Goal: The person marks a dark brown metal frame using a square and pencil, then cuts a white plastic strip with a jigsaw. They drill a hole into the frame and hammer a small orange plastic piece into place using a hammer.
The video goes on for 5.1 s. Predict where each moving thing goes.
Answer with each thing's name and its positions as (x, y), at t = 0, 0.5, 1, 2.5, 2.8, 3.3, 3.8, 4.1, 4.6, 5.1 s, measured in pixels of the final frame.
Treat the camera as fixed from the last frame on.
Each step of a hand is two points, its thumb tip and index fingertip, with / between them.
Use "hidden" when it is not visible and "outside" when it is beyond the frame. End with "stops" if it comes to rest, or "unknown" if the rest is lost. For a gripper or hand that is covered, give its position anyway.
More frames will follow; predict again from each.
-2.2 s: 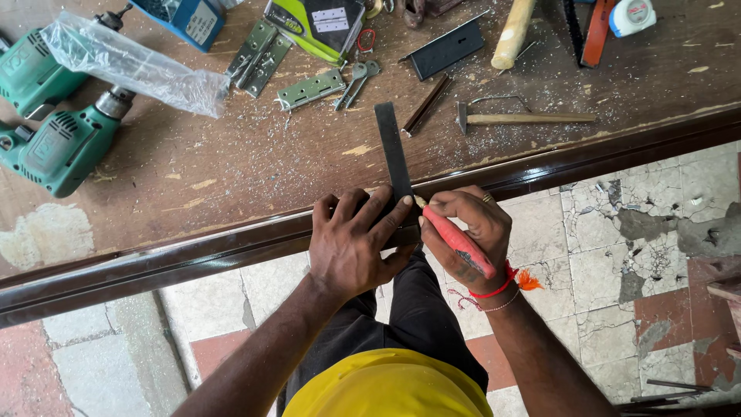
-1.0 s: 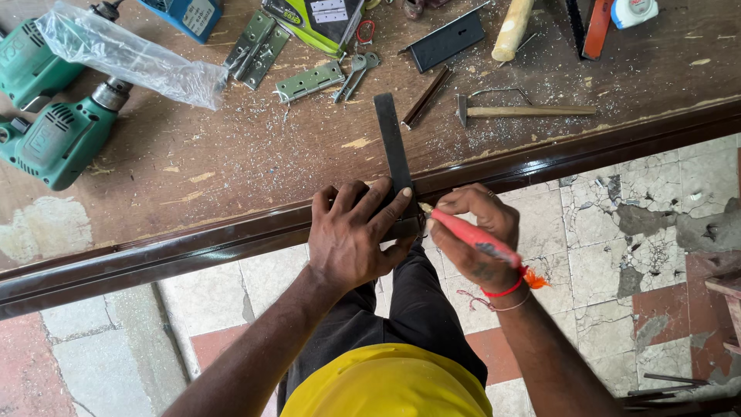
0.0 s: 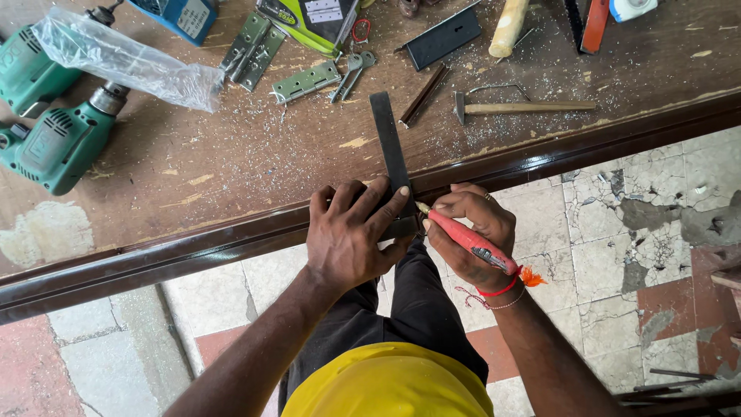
metal try square: (391, 155) (388, 155) (319, 141) outside outside outside outside outside outside (460, 1)
red-handled marking pencil: (468, 239) (515, 206) (528, 177) (533, 37) outside outside outside outside (600, 48) (527, 40)
black lock body: (443, 38) (443, 38) (443, 38) (443, 38) (439, 22) (425, 10) (456, 41) (455, 50) (476, 67) (387, 83)
left hand: (406, 239)/(402, 189) (400, 235)/(398, 186) (300, 194)/(302, 179) (457, 191)/(447, 190) (418, 38)/outside outside (468, 23)/(460, 8) (471, 31)/(457, 13) (503, 61)/(476, 39) (364, 72)/(348, 83)
right hand: (428, 222)/(440, 215) (473, 197)/(477, 177) (511, 166)/(497, 135) (479, 82)/(484, 42) (534, 14)/outside outside (499, 30)/outside (502, 39)/outside (531, 62)/(552, 16) (498, 66)/(498, 35)

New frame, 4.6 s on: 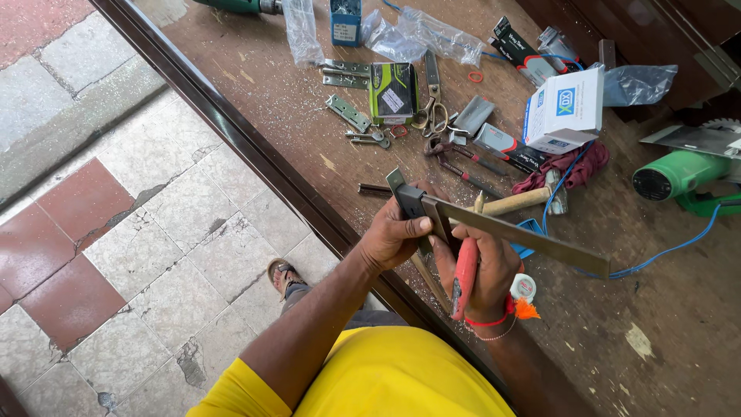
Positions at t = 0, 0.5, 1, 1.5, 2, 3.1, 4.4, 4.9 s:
metal try square: (498, 229) (456, 193) (397, 207) (290, 234) (345, 223) (387, 243) (367, 276) (367, 276)
red-handled marking pencil: (465, 269) (464, 251) (437, 269) (421, 265) (420, 271) (391, 266) (372, 232) (374, 233)
black lock body: (411, 204) (391, 188) (384, 170) stops
left hand: (428, 223)/(432, 203) (389, 170)/(377, 166) (360, 260)/(347, 223) (323, 282)/(291, 245) (362, 282)/(346, 241) (373, 248)/(319, 203) (364, 272)/(316, 217) (366, 270)/(316, 216)
right hand: (436, 238)/(460, 225) (440, 245)/(455, 229) (399, 265)/(409, 248) (387, 254)/(392, 241) (384, 270)/(384, 248) (363, 245)/(366, 236) (348, 231)/(347, 220) (350, 234)/(343, 221)

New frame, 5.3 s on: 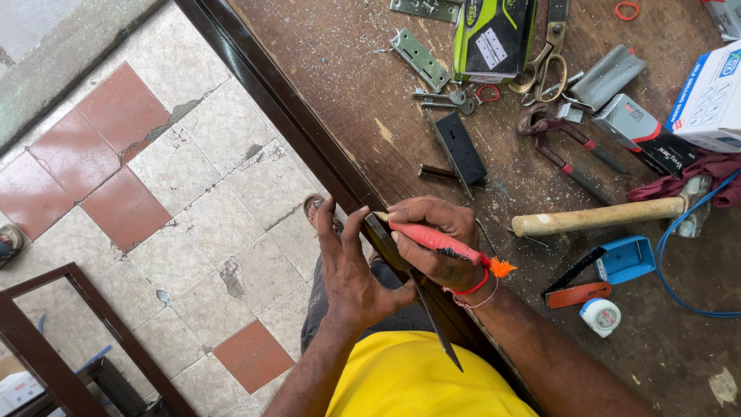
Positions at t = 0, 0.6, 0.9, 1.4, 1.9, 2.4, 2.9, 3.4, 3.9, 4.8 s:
metal try square: (417, 287) (420, 287) (422, 287) (420, 289) (418, 289) (415, 283) (416, 286) (414, 283) (427, 305) (427, 309)
red-handled marking pencil: (433, 239) (431, 247) (430, 246) (447, 263) (470, 294) (434, 245) (446, 261) (484, 289) (489, 300) (468, 301)
left hand: (414, 275)/(363, 208) (413, 278)/(363, 208) (412, 277)/(364, 208) (415, 274)/(363, 207) (423, 274)/(364, 208) (414, 273)/(364, 208) (419, 272)/(363, 208) (423, 273)/(363, 207) (433, 297)/(378, 236) (431, 292)/(377, 233)
right hand: (403, 237)/(395, 220) (402, 238)/(390, 224) (401, 236)/(391, 223) (417, 254)/(408, 241) (441, 284)/(432, 271) (404, 243)/(395, 222) (417, 258)/(410, 244) (448, 283)/(440, 269) (457, 291)/(452, 276) (439, 295)/(432, 272)

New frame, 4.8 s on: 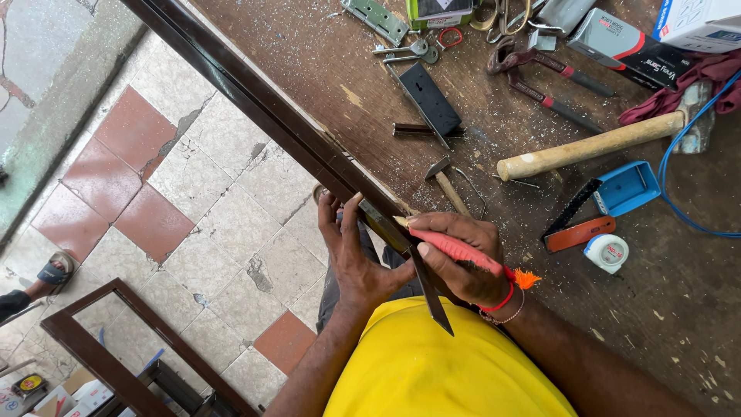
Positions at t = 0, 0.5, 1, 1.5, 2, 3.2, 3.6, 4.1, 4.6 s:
metal try square: (418, 264) (417, 267) (417, 266) (418, 264) (347, 297) (329, 298) (329, 302) (364, 314) (308, 276)
red-handled marking pencil: (454, 248) (442, 240) (439, 228) (469, 255) (501, 231) (399, 179) (395, 183) (395, 190) (393, 194)
left hand: (422, 248)/(357, 195) (419, 246)/(358, 194) (423, 250)/(358, 196) (425, 247)/(358, 193) (365, 268)/(313, 220) (367, 302)/(309, 249) (367, 302)/(307, 251) (362, 313)/(347, 249) (359, 283)/(371, 252)
right hand: (424, 246)/(415, 225) (418, 238)/(411, 223) (415, 232)/(411, 229) (441, 255)/(443, 252) (481, 228)/(464, 208) (365, 178)/(361, 167) (361, 178)/(356, 165) (362, 181)/(355, 168) (358, 184)/(350, 169)

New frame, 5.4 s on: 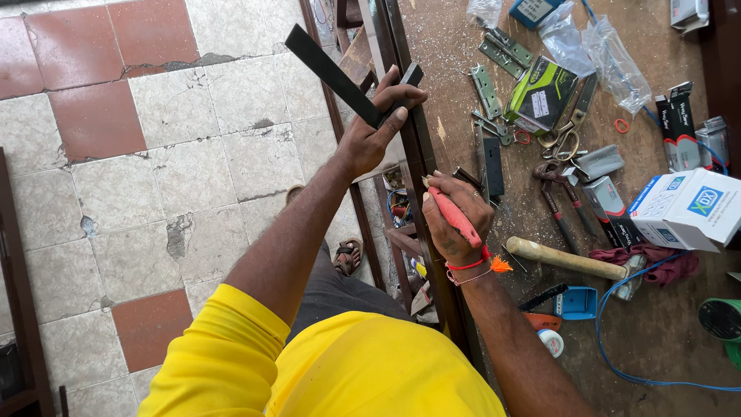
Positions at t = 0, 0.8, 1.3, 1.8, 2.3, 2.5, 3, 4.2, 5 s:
metal try square: (347, 90) (348, 93) (356, 102) (362, 109) (366, 100) (369, 129) hidden outside outside
red-handled marking pencil: (453, 215) (462, 244) (470, 276) (476, 305) (530, 282) (481, 281) (473, 298) (604, 394) (668, 338)
large hammer with thick pale handle: (572, 262) (572, 262) (572, 262) (572, 262) (572, 262) (572, 262) (572, 262) (572, 262) (711, 343)
left hand: (408, 112)/(422, 98) (410, 112)/(424, 95) (411, 111)/(425, 90) (407, 111)/(420, 92) (408, 102)/(422, 83) (392, 158)/(410, 151) (433, 304)/(436, 277) (328, 248)/(331, 230) (334, 235)/(335, 215)
right hand: (431, 193)/(431, 181) (438, 221)/(439, 207) (444, 250)/(445, 234) (453, 279)/(453, 263) (517, 264)/(508, 242) (457, 257)/(470, 247) (442, 286)/(468, 267) (622, 390)/(644, 382) (719, 359)/(740, 362)

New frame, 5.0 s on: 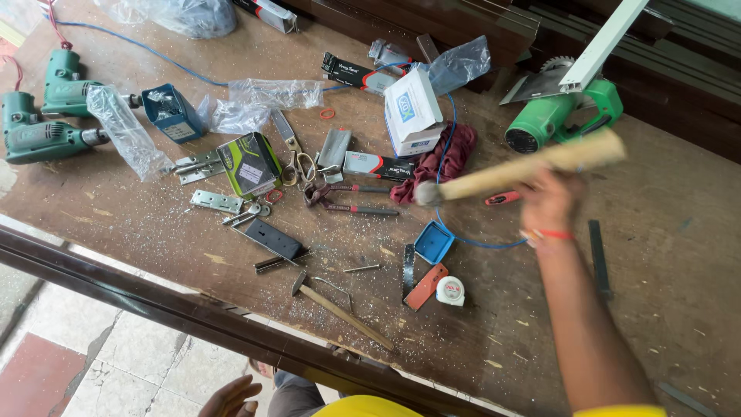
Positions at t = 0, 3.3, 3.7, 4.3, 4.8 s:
green power saw with white guide strip: (564, 112) hidden (495, 116) (257, 217) (260, 205)
left hand: (255, 392)/(247, 372) outside outside outside (254, 401)/(235, 409)

